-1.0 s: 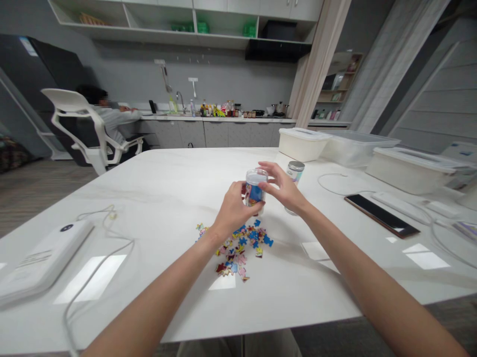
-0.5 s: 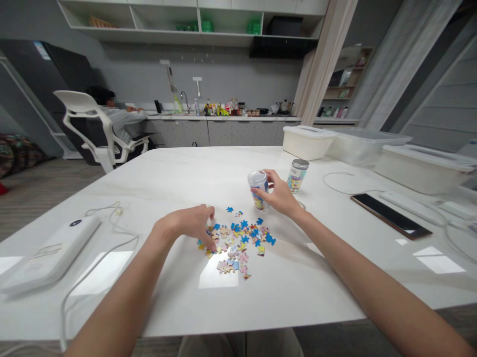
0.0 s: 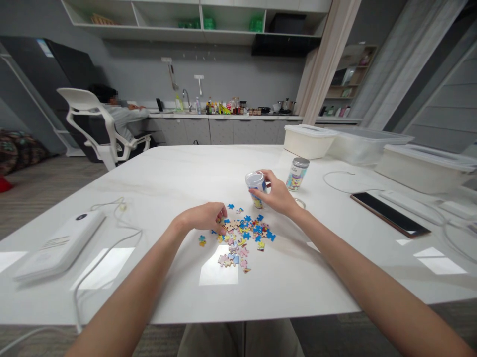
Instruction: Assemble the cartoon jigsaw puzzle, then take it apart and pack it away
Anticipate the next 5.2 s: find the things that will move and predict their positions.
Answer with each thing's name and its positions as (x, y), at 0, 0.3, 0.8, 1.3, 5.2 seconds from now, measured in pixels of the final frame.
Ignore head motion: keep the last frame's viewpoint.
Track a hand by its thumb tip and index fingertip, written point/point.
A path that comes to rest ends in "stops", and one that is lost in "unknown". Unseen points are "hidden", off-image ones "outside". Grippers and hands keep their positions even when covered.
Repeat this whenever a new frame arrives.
left hand: (224, 234)/(225, 220) (223, 229)/(224, 224) (234, 202)/(228, 200) (253, 183)/(253, 185) (211, 230)/(208, 223)
right hand: (251, 191)/(255, 175) (250, 192)/(254, 176) (246, 197)/(249, 178) (243, 200)/(246, 180) (229, 277)/(218, 310)

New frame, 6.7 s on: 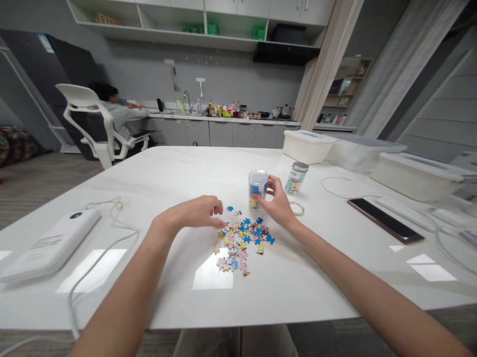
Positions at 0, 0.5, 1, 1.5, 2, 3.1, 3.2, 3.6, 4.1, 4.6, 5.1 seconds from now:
cartoon puzzle canister: (258, 189) (257, 191) (256, 193) (253, 194) (253, 195) (250, 199) (250, 200) (259, 190) stops
left hand: (226, 223)/(221, 216) (220, 248)/(225, 229) (224, 237)/(224, 233) (220, 233)/(227, 233) (216, 226)/(220, 224) (241, 194)/(244, 187) (241, 194)/(245, 185) (240, 214)/(236, 208) (238, 232)/(234, 226) (232, 229)/(239, 225) (240, 229)/(243, 225)
right hand: (253, 196)/(263, 178) (253, 196)/(263, 180) (251, 198)/(261, 181) (249, 200)/(258, 183) (248, 201)/(257, 183) (246, 211)/(245, 189) (245, 211)/(245, 189) (254, 195)/(263, 179) (264, 209)/(259, 199) (253, 231)/(246, 225) (252, 227)/(245, 228)

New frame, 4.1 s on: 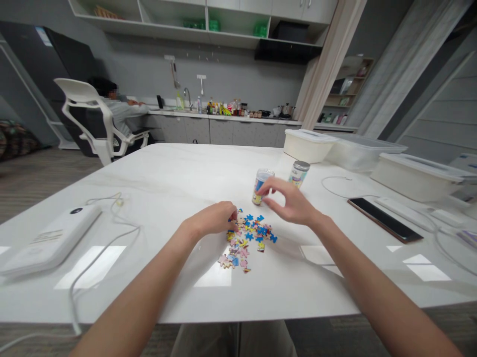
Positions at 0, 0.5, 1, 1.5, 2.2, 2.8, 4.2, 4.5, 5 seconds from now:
left hand: (238, 230)/(235, 223) (233, 226)/(239, 222) (241, 226)/(244, 223) (237, 218)/(238, 222) (235, 212)/(237, 218) (234, 212)/(237, 217) (264, 170)/(269, 173) (243, 204)/(241, 195) (240, 234)/(242, 216)
right hand: (265, 206)/(260, 196) (253, 228)/(247, 223) (253, 225)/(245, 225) (248, 217)/(246, 222) (269, 165)/(264, 165) (270, 170)/(263, 173) (258, 191)/(263, 174) (259, 190)/(266, 174) (261, 190)/(268, 174)

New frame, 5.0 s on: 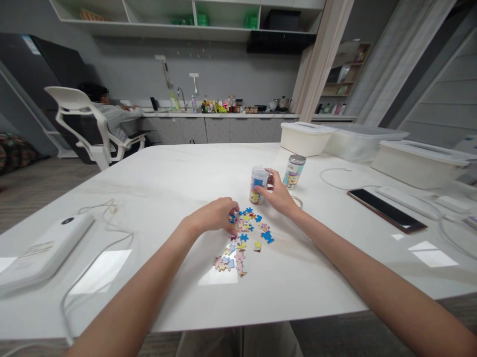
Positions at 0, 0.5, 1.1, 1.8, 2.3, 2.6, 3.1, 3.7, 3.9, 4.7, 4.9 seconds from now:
left hand: (236, 235)/(238, 216) (236, 233)/(239, 214) (233, 227)/(230, 214) (230, 235)/(227, 229) (232, 231)/(232, 226) (231, 229)/(233, 227) (239, 242)/(234, 225) (234, 210)/(234, 211) (242, 181)/(242, 181) (259, 165)/(260, 162) (238, 189)/(231, 190)
right hand: (256, 188)/(263, 171) (256, 188)/(262, 171) (256, 188)/(263, 171) (261, 227)/(256, 217) (254, 224)/(248, 218) (251, 221)/(243, 218) (242, 237)/(237, 220) (240, 226)/(235, 220) (238, 224)/(231, 217) (239, 222)/(232, 221) (240, 220)/(232, 219)

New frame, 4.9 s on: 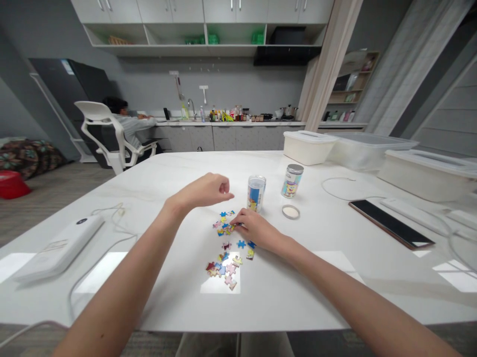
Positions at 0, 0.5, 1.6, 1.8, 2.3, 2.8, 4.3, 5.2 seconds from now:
left hand: (233, 198)/(228, 198) (223, 243)/(225, 227) (220, 238)/(222, 230) (216, 234)/(218, 231) (215, 235)/(217, 228) (218, 227)/(216, 224) (238, 180)/(234, 183) (221, 208)/(219, 213)
right hand: (236, 227)/(229, 226) (230, 234)/(226, 227) (232, 230)/(228, 229) (244, 201)/(238, 201) (263, 183)/(256, 179) (245, 223)/(242, 223) (243, 227)/(240, 229) (259, 175)/(252, 175)

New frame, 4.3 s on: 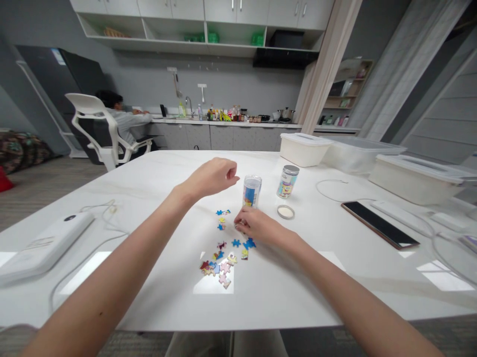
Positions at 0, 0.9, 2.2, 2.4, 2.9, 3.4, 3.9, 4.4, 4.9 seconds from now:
blue-backed jigsaw piece: hidden hidden hidden hidden (251, 237) (249, 222) (240, 210) (243, 208) (255, 175)
left hand: (235, 179)/(230, 181) (217, 206)/(215, 212) (213, 267)/(207, 249) (217, 243)/(212, 242) (211, 253)/(216, 243) (209, 246)/(211, 245) (239, 216)/(236, 216) (241, 212)/(240, 211) (236, 205)/(234, 205)
right hand: (238, 226)/(235, 228) (256, 174)/(249, 174) (249, 241)/(242, 224) (250, 237)/(243, 224) (251, 245)/(247, 235) (248, 226)/(246, 222) (239, 215)/(239, 210) (242, 210)/(241, 205) (251, 170)/(249, 170)

